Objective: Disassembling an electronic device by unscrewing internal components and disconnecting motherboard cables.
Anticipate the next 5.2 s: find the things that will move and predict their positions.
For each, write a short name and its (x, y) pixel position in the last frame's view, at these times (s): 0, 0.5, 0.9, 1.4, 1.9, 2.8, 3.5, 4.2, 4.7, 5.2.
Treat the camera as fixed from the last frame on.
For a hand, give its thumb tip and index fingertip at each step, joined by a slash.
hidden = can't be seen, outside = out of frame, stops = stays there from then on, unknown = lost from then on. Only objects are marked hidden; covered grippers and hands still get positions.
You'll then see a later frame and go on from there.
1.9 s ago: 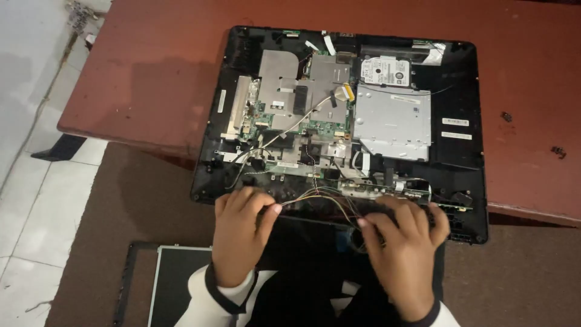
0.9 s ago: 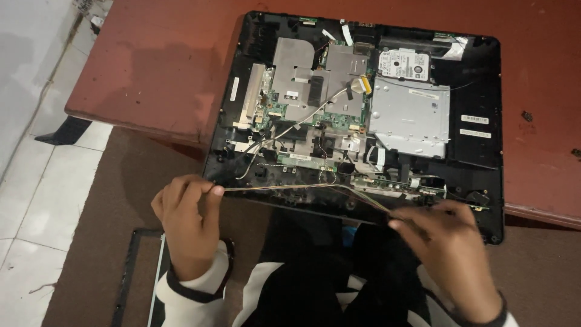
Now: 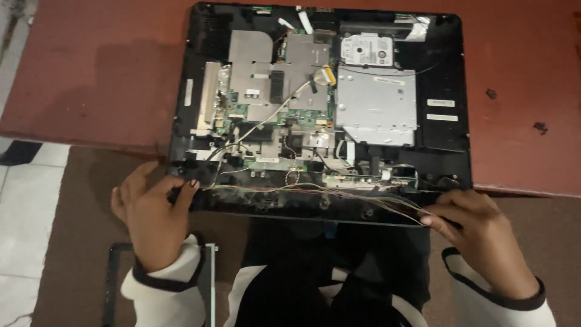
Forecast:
multicolored wire bundle: (313, 188) (283, 188) (274, 188) (295, 181) (310, 190) (309, 191) (293, 186) (317, 184) stops
gray cable with yellow connector: (271, 115) (271, 115) (271, 115) (271, 115) (271, 115) (271, 115) (271, 115) (271, 115) (279, 110) (140, 137)
left hand: (195, 182)/(186, 186) (175, 182)/(164, 189) (179, 184)/(169, 191) (201, 182)/(190, 186) (199, 179)/(190, 190) (199, 182)/(189, 186) (186, 178)/(176, 183) (304, 203)/(292, 154) (273, 118)/(264, 112) (140, 165)/(146, 168)
right hand: (427, 223)/(428, 210) (471, 210)/(469, 215) (308, 244)/(310, 197) (391, 225)/(378, 215) (441, 212)/(435, 213) (426, 186)/(430, 203) (401, 202)/(414, 215) (362, 240)/(372, 220) (410, 241)/(416, 230) (486, 204)/(476, 190)

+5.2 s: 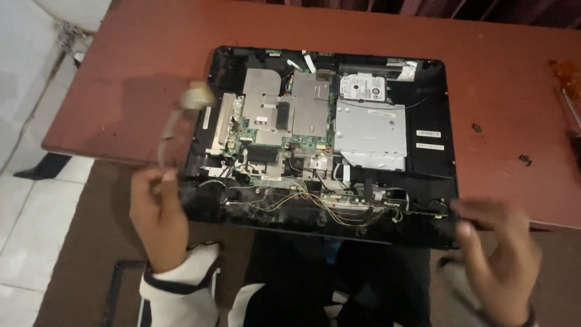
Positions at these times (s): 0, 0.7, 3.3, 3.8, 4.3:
gray cable with yellow connector: (164, 154) (213, 129) stops
thin black wire: (379, 108) (347, 102) hidden (357, 86) (357, 86)
left hand: (166, 175)/(170, 178) (174, 191)/(155, 175) unknown
right hand: (463, 222)/(456, 210) (345, 103)/(347, 110) outside unknown

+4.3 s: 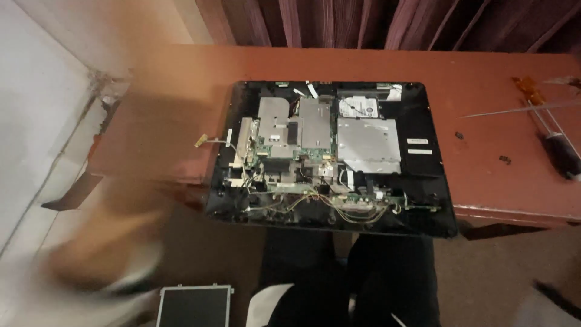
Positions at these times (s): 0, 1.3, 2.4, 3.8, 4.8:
long orange-handled screwdriver: hidden (349, 80) (352, 81) (329, 82) (279, 69)
left hand: (295, 43)/(311, 78) (344, 125)/(342, 116) (342, 115)/(341, 120) (338, 117)/(328, 125) (319, 95)/(316, 104)

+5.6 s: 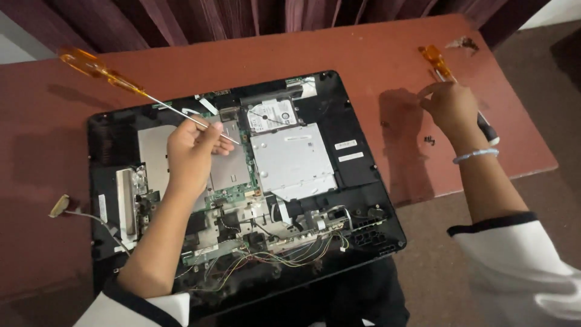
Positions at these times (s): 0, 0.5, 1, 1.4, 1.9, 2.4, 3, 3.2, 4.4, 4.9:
long orange-handled screwdriver: (145, 94) (170, 95) (167, 98) (171, 98) (164, 100) (161, 101) (248, 116) (247, 118) (200, 121) outside
silver optical drive: (293, 161) (293, 161) (303, 162) (307, 161) (310, 159) (310, 159) (312, 158) (315, 156) outside (39, 93)
left hand: (220, 123)/(218, 133) (228, 129)/(227, 140) (223, 134)/(219, 145) (227, 135)/(222, 145) (226, 137)/(222, 149) (229, 139)/(225, 152) (278, 163)/(282, 171) (280, 163)/(285, 171) (243, 160)/(251, 159) outside
right hand: (431, 103)/(426, 102) (363, 133)/(351, 105) (270, 202)/(244, 145) (279, 192)/(253, 138) (383, 160)/(384, 145) (371, 164)/(362, 162) (367, 161)/(365, 178) (374, 159)/(376, 181) (356, 51)/(347, 29) (75, 86)/(74, 90)

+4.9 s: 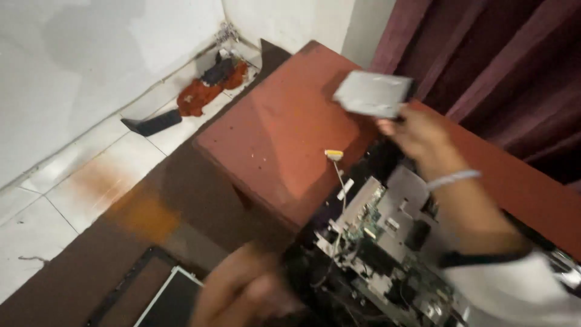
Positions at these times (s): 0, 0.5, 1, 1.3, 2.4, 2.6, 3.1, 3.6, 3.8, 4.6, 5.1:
long orange-handled screwdriver: (168, 234) outside (398, 218) (576, 184) outside outside outside outside outside outside outside
silver optical drive: (373, 94) (333, 96) stops
left hand: (270, 284)/(288, 295) (188, 324)/(194, 322) (482, 319)/outside outside/(555, 243) outside outside outside outside outside outside outside
right hand: (396, 107)/(388, 106) (386, 120)/(392, 112) (562, 284)/outside (565, 291)/outside (560, 304)/outside (567, 307)/outside outside outside outside outside outside

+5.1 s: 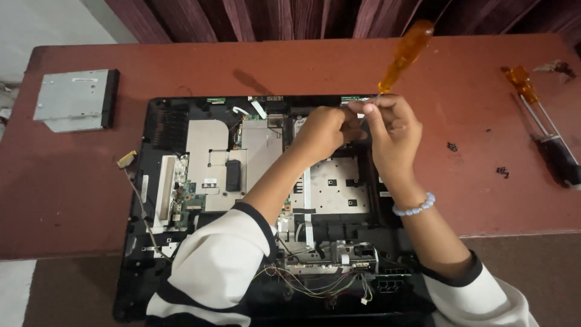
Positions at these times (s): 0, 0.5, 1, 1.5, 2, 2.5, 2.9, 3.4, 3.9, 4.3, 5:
long orange-handled screwdriver: (383, 89) (383, 87) (370, 87) (322, 67) (295, 61) (303, 64) (355, 69) (374, 84) (384, 91) (369, 83) (306, 66)
left hand: (364, 135)/(356, 131) (368, 135)/(355, 130) (363, 135)/(351, 132) (357, 122)/(348, 127) (345, 107)/(337, 113) (345, 109)/(338, 114) (360, 123)/(347, 129) (363, 130)/(350, 133) (359, 135)/(356, 134) (358, 134)/(352, 134) (344, 118)/(338, 123)
right hand: (368, 103)/(372, 100) (370, 103)/(378, 103) (395, 102)/(386, 79) (362, 141)/(360, 131) (351, 141)/(354, 138) (352, 137)/(350, 135) (365, 128)/(355, 124) (367, 113)/(366, 108) (365, 111)/(355, 114) (374, 113)/(358, 104) (351, 141)/(351, 138)

